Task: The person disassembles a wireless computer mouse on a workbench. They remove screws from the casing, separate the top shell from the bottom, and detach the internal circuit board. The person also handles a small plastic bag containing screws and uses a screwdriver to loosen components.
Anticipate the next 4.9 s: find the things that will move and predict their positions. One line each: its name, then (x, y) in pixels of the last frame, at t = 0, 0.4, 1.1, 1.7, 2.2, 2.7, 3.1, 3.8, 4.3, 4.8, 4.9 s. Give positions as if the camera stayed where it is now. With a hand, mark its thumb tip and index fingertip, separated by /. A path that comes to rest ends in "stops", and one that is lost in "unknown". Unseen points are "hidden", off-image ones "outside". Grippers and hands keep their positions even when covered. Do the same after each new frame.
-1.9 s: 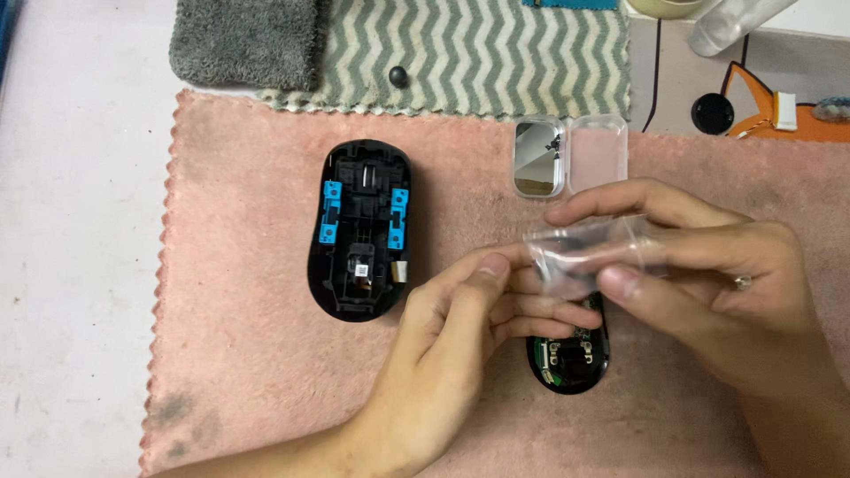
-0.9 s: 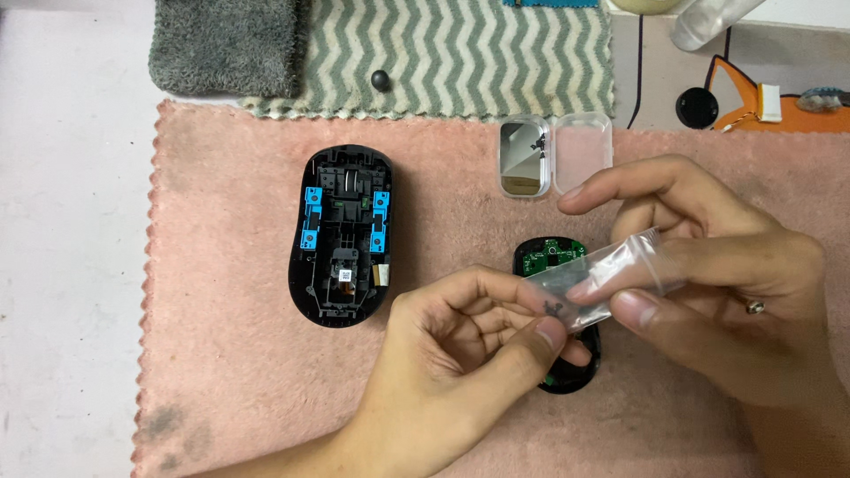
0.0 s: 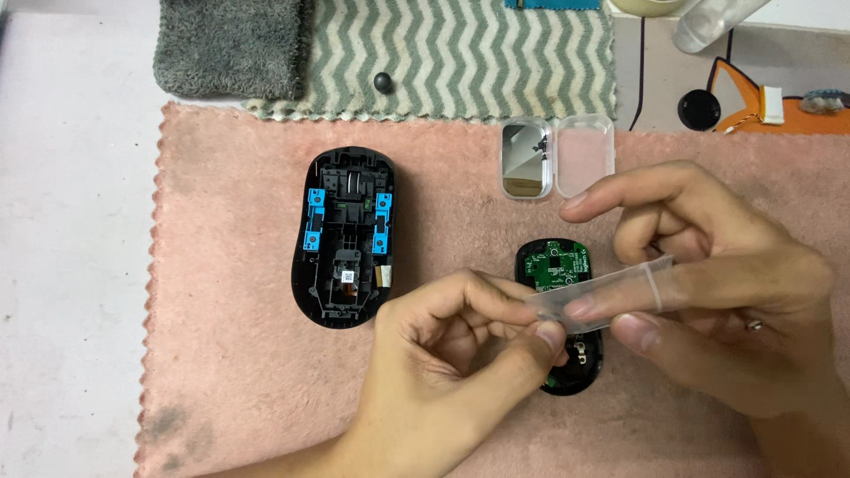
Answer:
small clear plastic zip bag: (604, 295) (606, 278) (608, 285) (601, 297) (594, 284) (576, 274) (579, 252) (589, 256) (565, 270) (553, 266) (566, 264)
thin silver precision screwdriver: (749, 325) (755, 319) (760, 323) (738, 340) (720, 340) (705, 327) (683, 278) (687, 282) (675, 289) (656, 311) (659, 295)
left hand: (555, 336)/(537, 336) (549, 323)/(556, 309) (546, 324)/(548, 307) (542, 312)/(536, 304) (533, 299)/(552, 292) (520, 283)/(521, 285) (535, 278)/(536, 270) (535, 297)/(538, 280) (540, 300)/(539, 299) (528, 284)/(534, 289) (525, 288)/(537, 293)
right hand: (618, 307)/(570, 303) (607, 294)/(575, 263) (626, 298)/(577, 292) (604, 300)/(563, 295) (597, 294)/(566, 276) (553, 306)/(535, 270) (552, 284)/(547, 273) (557, 291)/(555, 294) (534, 296)/(549, 295) (527, 282)/(529, 255) (528, 288)/(529, 273)

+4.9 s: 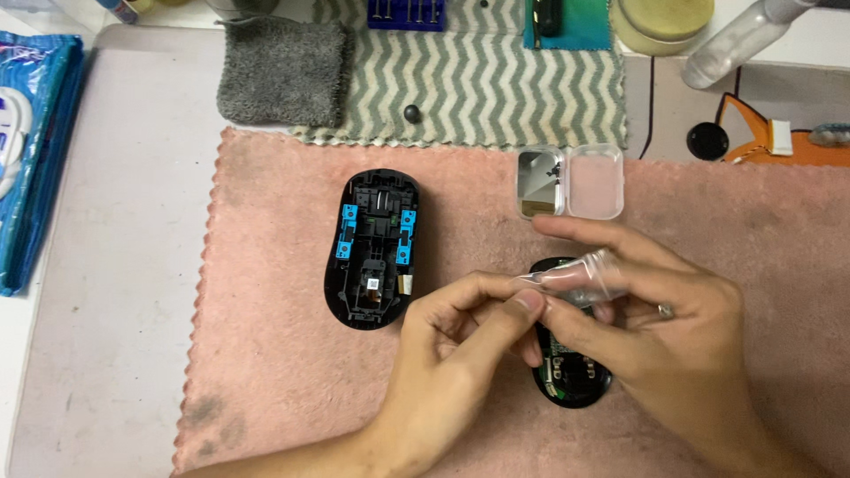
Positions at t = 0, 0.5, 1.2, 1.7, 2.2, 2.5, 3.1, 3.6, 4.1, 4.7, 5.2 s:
small clear plastic zip bag: (574, 279) (585, 275) (554, 309) (559, 305) (556, 293) (547, 311) (586, 328) (570, 305) (564, 310) (551, 294) (554, 286)
thin silver precision screwdriver: (660, 309) (687, 292) (675, 326) (704, 318) (680, 289) (686, 337) (711, 328) (733, 320) (707, 315) (679, 310) (698, 334)
left hand: (535, 300)/(547, 305) (535, 299)/(563, 301) (528, 305)/(525, 324) (546, 311)/(541, 340) (552, 306)/(556, 308) (536, 311)/(538, 323) (564, 328)/(562, 341) (569, 338)/(555, 318) (557, 326)/(557, 319) (550, 308)/(544, 307) (545, 301)/(542, 294)
right hand: (539, 300)/(540, 286) (555, 308)/(582, 306) (614, 329)/(549, 297) (604, 290)/(553, 294) (593, 283)/(553, 288) (603, 322)/(550, 303) (673, 304)/(580, 315) (579, 343)/(568, 298) (618, 314)/(587, 321) (565, 322)/(561, 299) (573, 298)/(578, 296)

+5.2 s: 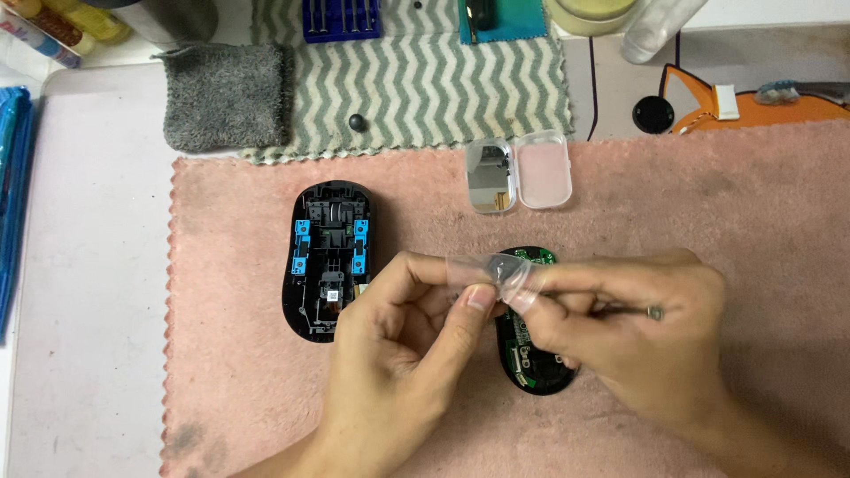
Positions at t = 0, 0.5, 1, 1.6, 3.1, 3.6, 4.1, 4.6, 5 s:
small clear plastic zip bag: (495, 279) (542, 309) (556, 317) (541, 271) (542, 271) (549, 261) (547, 270) (537, 291) (547, 358)
thin silver precision screwdriver: (635, 309) (672, 149) (641, 209) (601, 288) (639, 282) (664, 283) (679, 283) (617, 288) (601, 347)
left hand: (484, 295)/(482, 288) (516, 322)/(505, 283) (520, 322)/(531, 300) (525, 335)/(496, 267) (503, 313)/(511, 275) (506, 313)/(503, 264) (507, 318)/(507, 266) (527, 315)/(528, 300) (541, 369)/(539, 360)
right hand: (518, 288)/(521, 286) (605, 140)/(603, 136) outside (560, 327)/(576, 208) (554, 289)/(566, 221) (569, 273)/(580, 209) (584, 260)/(578, 212) (552, 300)/(554, 263) (568, 351)/(566, 354)

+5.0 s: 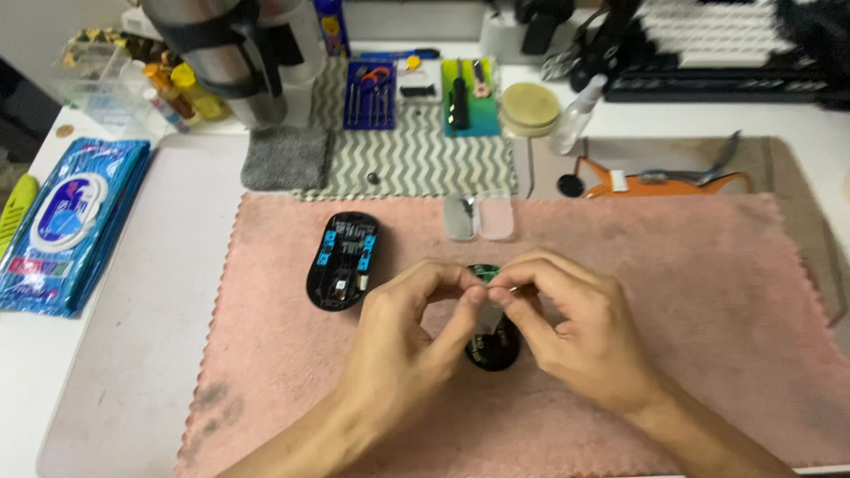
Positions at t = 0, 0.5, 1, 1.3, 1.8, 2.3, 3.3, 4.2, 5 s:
small clear plastic zip bag: (487, 308) (469, 228) (379, 146) (391, 166) stops
thin silver precision screwdriver: (513, 288) (534, 213) (572, 231) (566, 278) (511, 249) (510, 253) (505, 260) (504, 260) (552, 220)
left hand: (477, 294)/(478, 294) (451, 220)/(454, 213) (382, 143)/(379, 135) (378, 167)/(378, 155) (504, 369)/(451, 310) (491, 357)/(453, 299) (488, 357)/(453, 301) (486, 361)/(451, 301) (487, 350)/(448, 298)
right hand: (495, 291)/(494, 294) (494, 242)/(501, 233) (558, 243)/(548, 223) (557, 288)/(568, 267) (496, 258)/(508, 246) (493, 257)/(507, 244) (488, 262)/(496, 252) (485, 269)/(500, 229) (555, 218)/(576, 212)

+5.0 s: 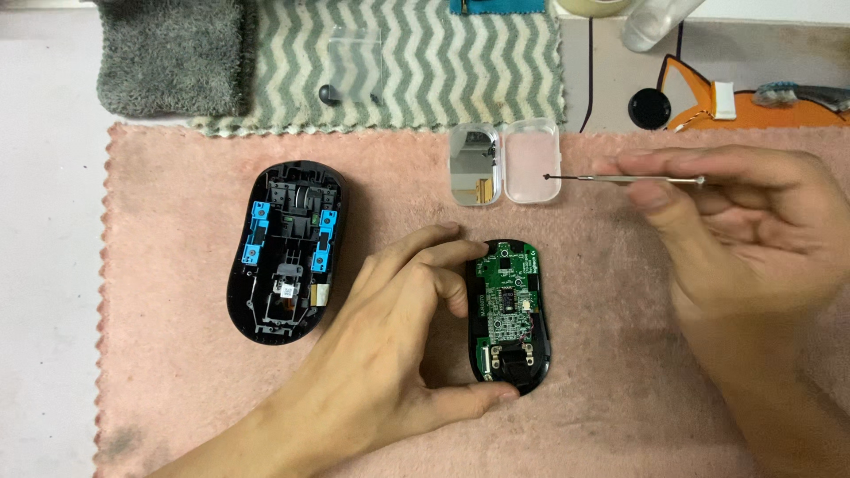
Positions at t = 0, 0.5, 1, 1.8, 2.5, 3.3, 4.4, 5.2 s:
thin silver precision screwdriver: (631, 178) (618, 177) (625, 175) (621, 185) (624, 167) (601, 252) (554, 275) (554, 272)
tiny black screw: (546, 177) (556, 189) (555, 181) (559, 187) (555, 175) (509, 160) stops
right hand: (636, 175)/(680, 170) (620, 169)/(660, 160) (631, 168)/(671, 165) (629, 181)/(665, 173) (645, 151)/(658, 152) (570, 258)/(605, 240) (533, 267)/(535, 273) (521, 281)/(529, 228)

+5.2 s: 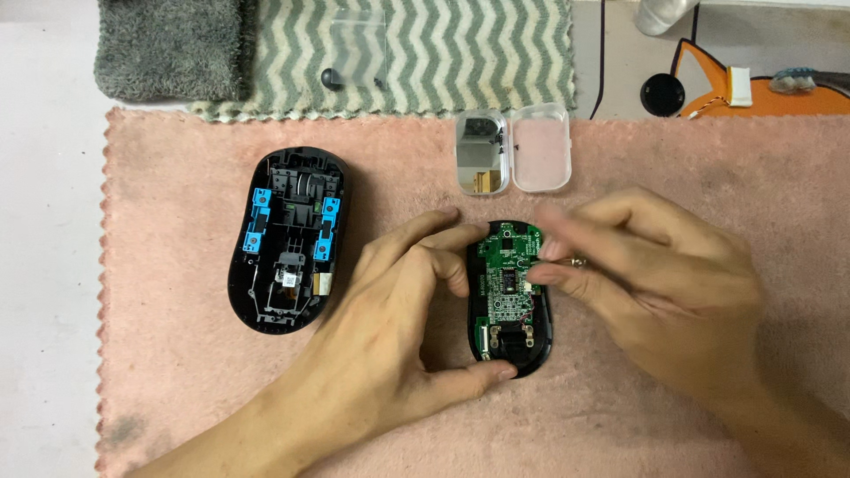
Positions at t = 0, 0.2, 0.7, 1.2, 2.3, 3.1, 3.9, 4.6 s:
thin silver precision screwdriver: (563, 263) (557, 260) (615, 221) (635, 159) (557, 297) (541, 311) hidden hidden
tiny black screw: hidden hidden (548, 228) (565, 163) (516, 174) stops
left hand: (507, 379)/(455, 299) (509, 382)/(456, 298) (509, 380)/(457, 299) (508, 380)/(458, 298) (503, 369)/(451, 295) (504, 371)/(453, 296) (504, 371)/(458, 289) (507, 370)/(489, 270)
right hand: (528, 272)/(537, 217) (538, 256)/(554, 207) (595, 233)/(620, 208) (644, 146)/(671, 147) (522, 313)/(544, 299) (509, 320)/(528, 302) (505, 316)/(484, 298) (552, 275)/(518, 276)

